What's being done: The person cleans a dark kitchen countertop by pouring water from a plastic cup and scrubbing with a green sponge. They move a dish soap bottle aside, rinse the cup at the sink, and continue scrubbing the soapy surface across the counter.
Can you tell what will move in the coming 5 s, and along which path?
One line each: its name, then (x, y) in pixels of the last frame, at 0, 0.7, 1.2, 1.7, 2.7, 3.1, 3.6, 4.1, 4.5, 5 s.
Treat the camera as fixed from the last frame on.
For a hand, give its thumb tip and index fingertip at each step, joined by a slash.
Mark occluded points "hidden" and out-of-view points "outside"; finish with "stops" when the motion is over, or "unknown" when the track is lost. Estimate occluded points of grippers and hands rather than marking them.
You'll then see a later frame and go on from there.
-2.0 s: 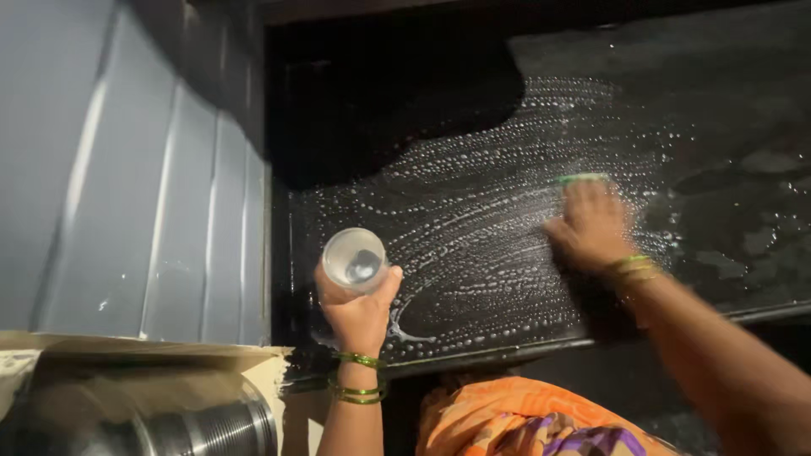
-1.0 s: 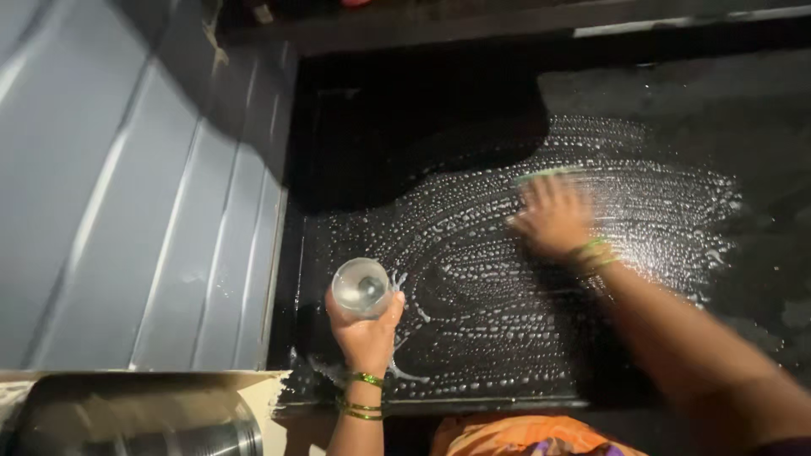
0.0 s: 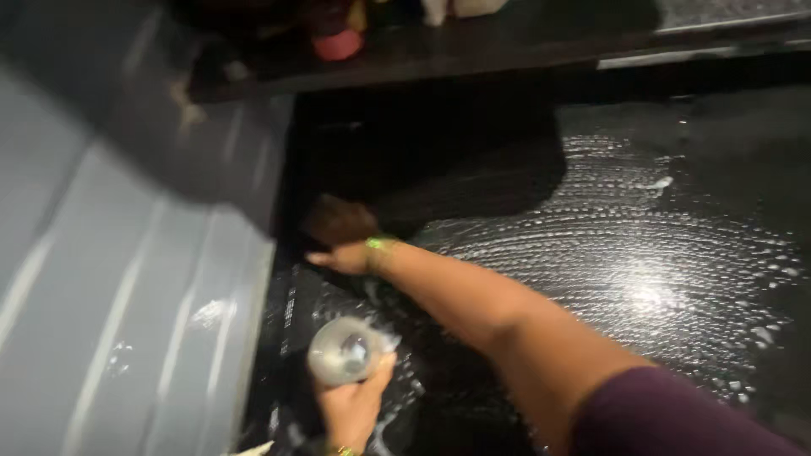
translucent plastic cup: (347, 351) (357, 328) (455, 282) (530, 254) (514, 253) (530, 255) (538, 248) (537, 256) (537, 250) (532, 262)
green sponge: (323, 215) (743, 191) (716, 277) (606, 413) outside outside outside (712, 207) outside (770, 100)
left hand: (392, 358)/(368, 339) (401, 337)/(365, 314) (497, 302)/(449, 267) (568, 286)/(512, 237) (552, 268)/(500, 237) (571, 274)/(516, 241) (577, 266)/(527, 235) (576, 269)/(531, 240) (578, 266)/(535, 242) (570, 272)/(529, 247)
right hand: (302, 257)/(301, 218) (666, 204)/(705, 186) (631, 286)/(652, 243) (511, 453)/(529, 387) outside/(668, 397) outside (736, 248)/(750, 230) (622, 250)/(616, 221) (738, 146)/(752, 130) (660, 133)/(670, 107)

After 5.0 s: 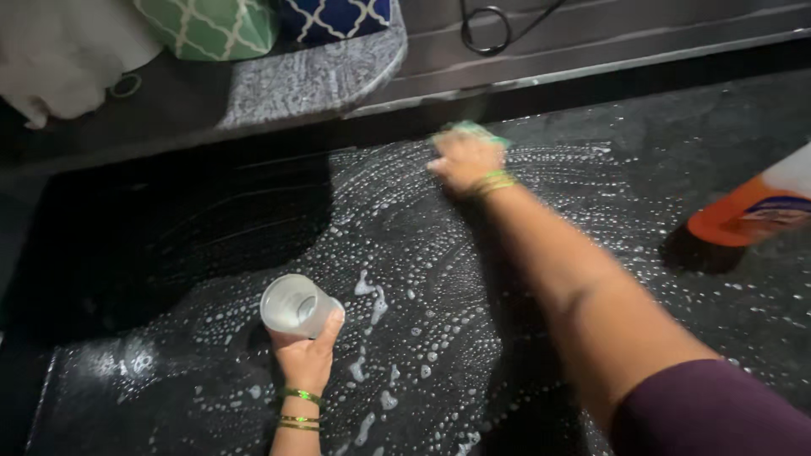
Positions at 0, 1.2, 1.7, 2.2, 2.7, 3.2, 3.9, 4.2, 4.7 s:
translucent plastic cup: (300, 309) (294, 296) (295, 294) (290, 293) (293, 297) (354, 294) (424, 286) (432, 286) (443, 280)
green sponge: (474, 139) outside outside (751, 306) (772, 411) outside outside outside (661, 350)
orange soap bottle with blue cap: (768, 205) (768, 205) (559, 164) (515, 166) stops
left hand: (339, 314)/(300, 293) (333, 301)/(279, 281) (334, 300)/(281, 279) (331, 301)/(277, 278) (333, 302)/(279, 289) (394, 298)/(338, 293) (462, 290)/(406, 270) (469, 292)/(406, 275) (485, 288)/(428, 269)
right hand: (431, 165)/(438, 140) (772, 229)/outside (552, 190)/(563, 155) (695, 306)/(692, 310) (730, 425)/(722, 405) outside/(597, 447) (793, 418)/(759, 373) (758, 323)/(750, 301) (587, 384)/(572, 334)

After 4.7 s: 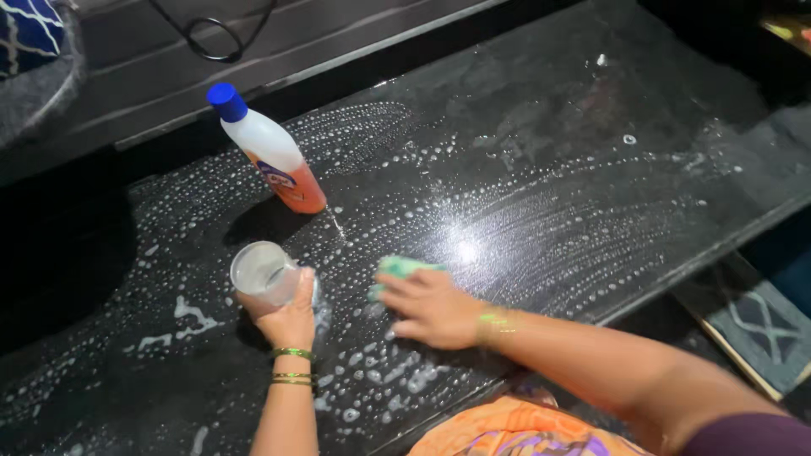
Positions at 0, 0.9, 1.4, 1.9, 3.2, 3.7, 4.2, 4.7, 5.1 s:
translucent plastic cup: (269, 276) (305, 287) (313, 286) (313, 286) (285, 294) (349, 251) (353, 245) stops
green sponge: (405, 277) (401, 188) (449, 143) (427, 86) (554, 118) (585, 205) outside (647, 150) (692, 83)
left hand: (311, 272)/(253, 270) (346, 274)/(292, 279) (351, 272)/(301, 276) (351, 271)/(307, 273) (324, 276)/(284, 283) (385, 245)/(339, 243) (389, 240)/(353, 242) (391, 240)/(339, 239) (394, 242)/(340, 243)
right hand: (402, 326)/(383, 288) (389, 250)/(369, 229) (432, 199)/(436, 173) (368, 129)/(381, 98) (510, 176)/(508, 160) (536, 287)/(524, 247) (754, 162)/(783, 158) (587, 229)/(576, 185) (629, 127)/(649, 101)

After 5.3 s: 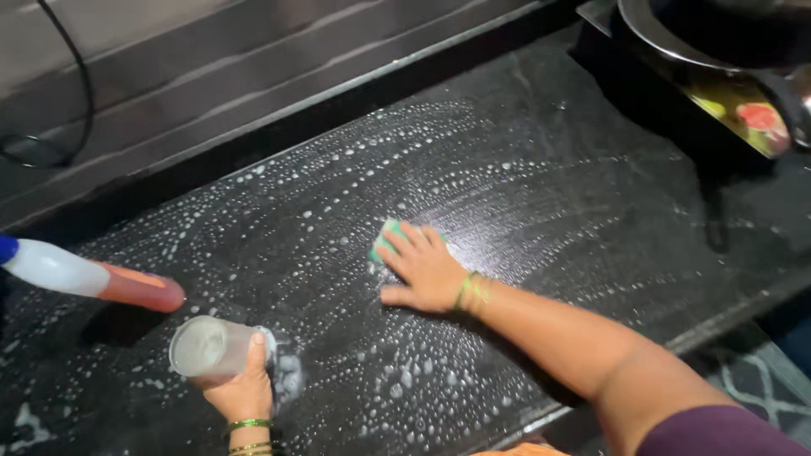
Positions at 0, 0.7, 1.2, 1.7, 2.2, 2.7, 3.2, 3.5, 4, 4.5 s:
translucent plastic cup: (218, 350) (218, 354) (216, 371) (207, 366) (212, 338) (228, 320) (304, 283) (353, 264) (453, 230) (521, 175)
green sponge: (398, 243) (345, 181) (573, 66) (546, 76) (573, 164) (549, 221) (655, 267) (686, 270) (772, 195) outside
left hand: (260, 337)/(208, 336) (261, 344)/(219, 338) (259, 361)/(216, 354) (253, 345)/(202, 339) (259, 322)/(204, 314) (272, 319)/(212, 315) (344, 285)/(275, 301) (389, 264)/(338, 270) (485, 228)/(436, 230) (557, 183)/(503, 173)
right hand: (390, 294)/(385, 243) (322, 231)/(326, 184) (514, 72)/(554, 56) (495, 95)/(533, 65) (517, 196)/(552, 192) (513, 254)/(532, 235) (646, 288)/(630, 275) (681, 293)/(666, 282) (760, 230)/(739, 215) (804, 190)/(783, 172)

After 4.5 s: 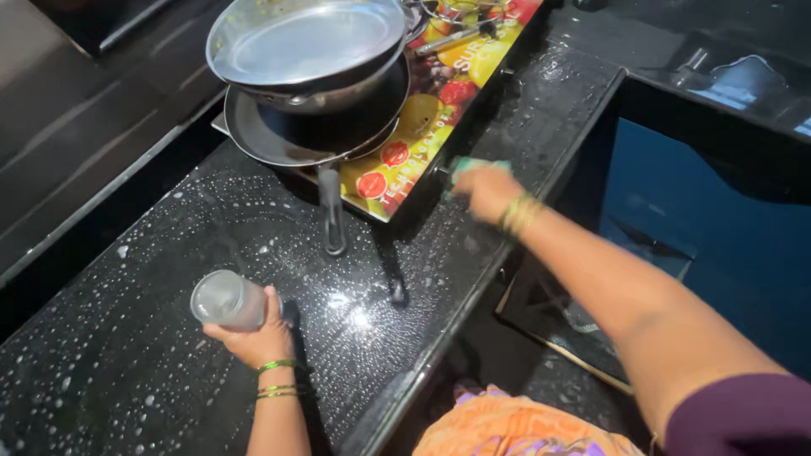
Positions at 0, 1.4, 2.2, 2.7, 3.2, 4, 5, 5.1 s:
translucent plastic cup: (231, 301) (230, 301) (229, 306) (227, 312) (234, 305) (252, 278) outside outside
green sponge: (476, 174) (439, 239) (474, 152) (502, 113) (522, 85) (518, 118) hidden hidden
left hand: (272, 289)/(212, 307) (269, 289)/(202, 302) (267, 295)/(204, 307) (265, 299)/(210, 309) (273, 289)/(222, 305) (284, 271)/(237, 280) outside outside
right hand: (473, 204)/(453, 194) (446, 297)/(422, 298) (493, 199)/(469, 201) (504, 122)/(495, 118) (522, 126)/(509, 112) (445, 251)/(436, 231) (312, 303)/(318, 267) (275, 343)/(278, 301)

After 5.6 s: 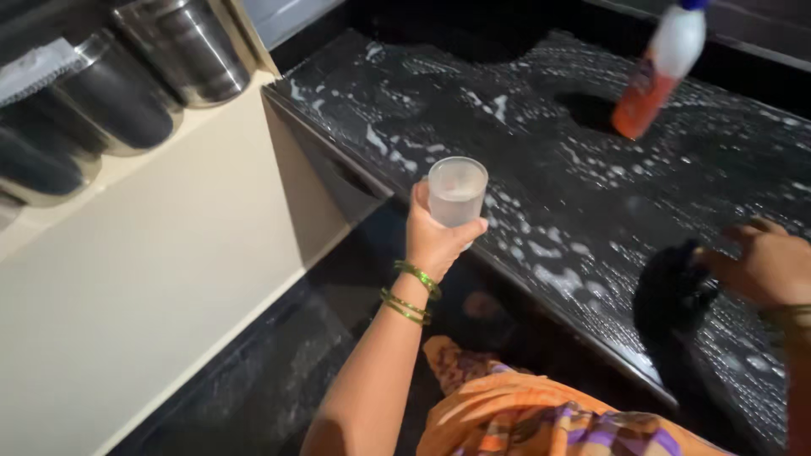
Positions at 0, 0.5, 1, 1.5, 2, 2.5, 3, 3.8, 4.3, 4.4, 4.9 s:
translucent plastic cup: (456, 193) (380, 91) (350, 54) (313, 14) (308, 11) outside (260, 5) (327, 35) (320, 11) (328, 16) outside
left hand: (484, 221)/(448, 182) (393, 114)/(374, 82) (344, 76)/(341, 40) (322, 26)/(315, 10) (318, 23)/(308, 3) (279, 18)/outside (266, 27)/outside (321, 55)/(318, 30) (328, 27)/(319, 5) (332, 29)/(326, 13) outside/(375, 2)
right hand: (697, 254)/(732, 229) (481, 87)/(474, 94) (401, 64)/(392, 63) outside outside (291, 45)/(292, 49) (353, 76)/(379, 65) (327, 66)/(331, 43) (392, 22)/(418, 4) (383, 34)/(402, 20) (394, 24)/(419, 12)

